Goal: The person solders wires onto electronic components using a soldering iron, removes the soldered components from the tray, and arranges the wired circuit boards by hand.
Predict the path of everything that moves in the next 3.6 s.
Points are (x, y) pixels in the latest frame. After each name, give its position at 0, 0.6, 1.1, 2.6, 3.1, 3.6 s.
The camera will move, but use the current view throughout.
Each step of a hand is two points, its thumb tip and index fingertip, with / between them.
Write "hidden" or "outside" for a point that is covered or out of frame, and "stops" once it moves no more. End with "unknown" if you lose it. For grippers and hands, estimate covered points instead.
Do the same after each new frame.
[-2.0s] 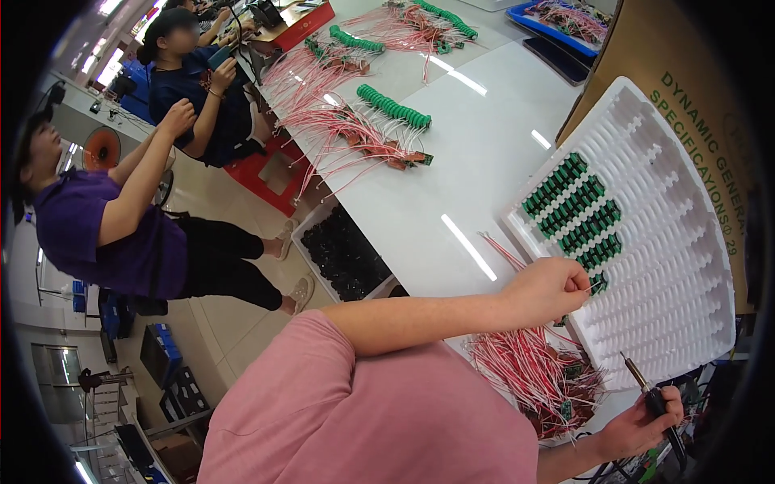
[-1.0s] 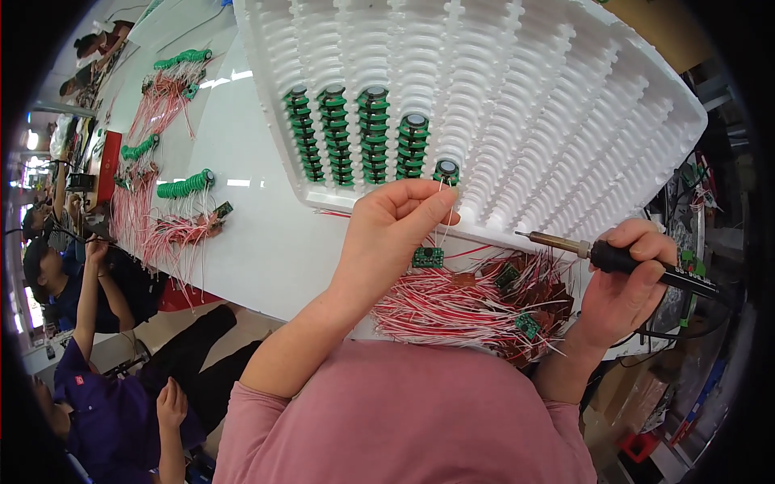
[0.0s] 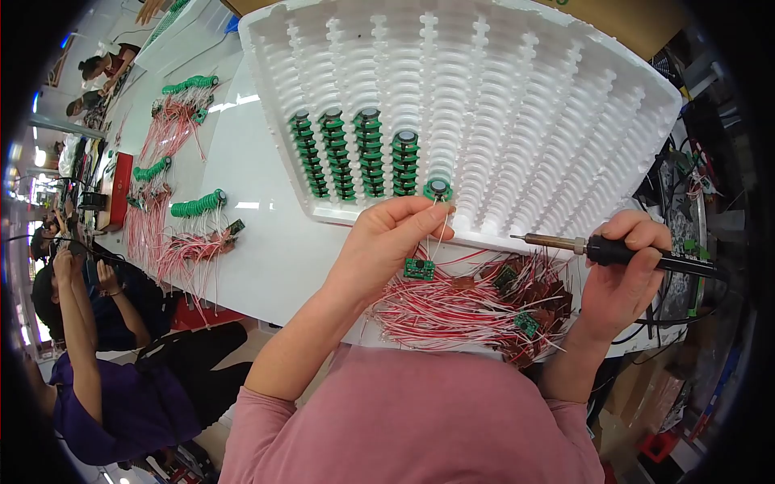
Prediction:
black soldering iron: (612, 252) (589, 269) (603, 267) (658, 254) (662, 256) (653, 258)
round green speaker with wired circuit board: (438, 191) (416, 229) (276, 292) (156, 342) (186, 254) (195, 222)
left hand: (439, 206)/(449, 209) (410, 259)/(419, 254) (269, 320)/(283, 323) (156, 354)/(165, 354) (189, 267)/(197, 271) (203, 237)/(195, 235)
right hand: (660, 256)/(632, 233) (639, 275)/(613, 253) (633, 267)/(620, 257) (659, 252)/(687, 232) (671, 262)/(685, 236) (661, 261)/(677, 233)

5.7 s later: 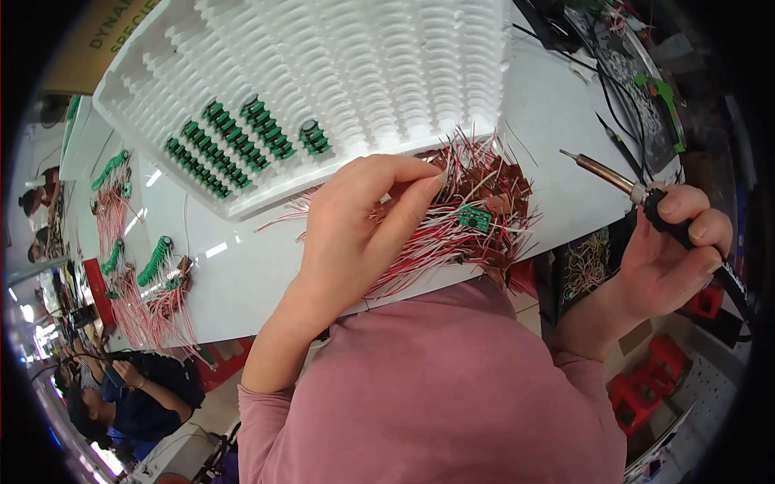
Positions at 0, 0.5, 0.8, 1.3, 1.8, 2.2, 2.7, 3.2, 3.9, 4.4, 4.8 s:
black soldering iron: (664, 212) (664, 223) (672, 206) (574, 258) (538, 302) (504, 320) (433, 321) (430, 288) (418, 288) (416, 264) (403, 263)
small circuit board with red and white wires: (473, 218) (483, 224) (389, 204) (440, 217) (461, 279) (411, 249) (350, 245) (362, 291) (365, 262) (363, 275) (349, 302)
left hand: (430, 191)/(427, 177) (465, 230)/(485, 207) (385, 216)/(383, 193) (406, 257)/(429, 195) (407, 320)/(440, 252) (329, 318)/(369, 274) (295, 255)/(297, 216) (329, 278)/(334, 246) (318, 273)/(326, 240) (318, 260)/(327, 228) (303, 271)/(315, 244)
right hand: (719, 267)/(696, 211) (714, 293)/(687, 240) (720, 317)/(695, 232) (507, 312)/(545, 303) (489, 307)/(459, 296) (425, 263)/(435, 263) (356, 274)/(354, 259) (336, 271)/(316, 240) (335, 264)/(321, 251) (341, 247)/(329, 233) (332, 253)/(321, 238)

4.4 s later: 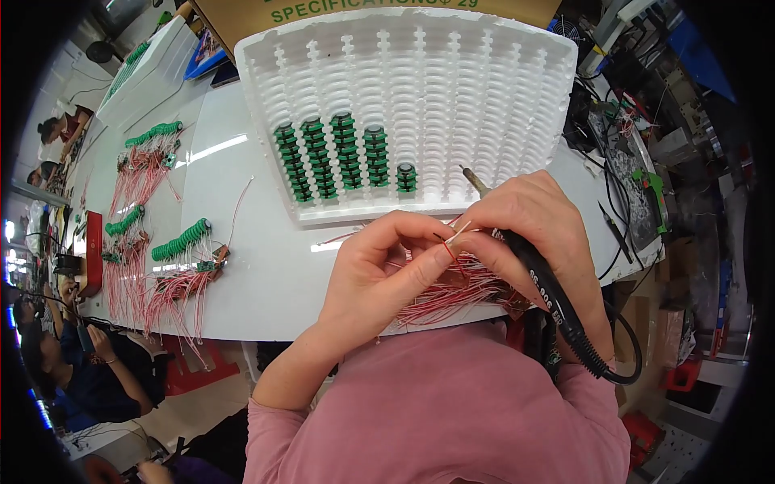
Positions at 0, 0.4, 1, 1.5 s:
small circuit board with red and white wires: (453, 276) (435, 294) (440, 317) hidden
left hand: (442, 252)/(447, 234) (430, 257)/(436, 243) (432, 255)/(443, 260) (436, 259)/(438, 246)
right hand: (472, 241)/(479, 227) (462, 245)/(467, 231) (456, 251)/(452, 232) (456, 250)/(462, 233)

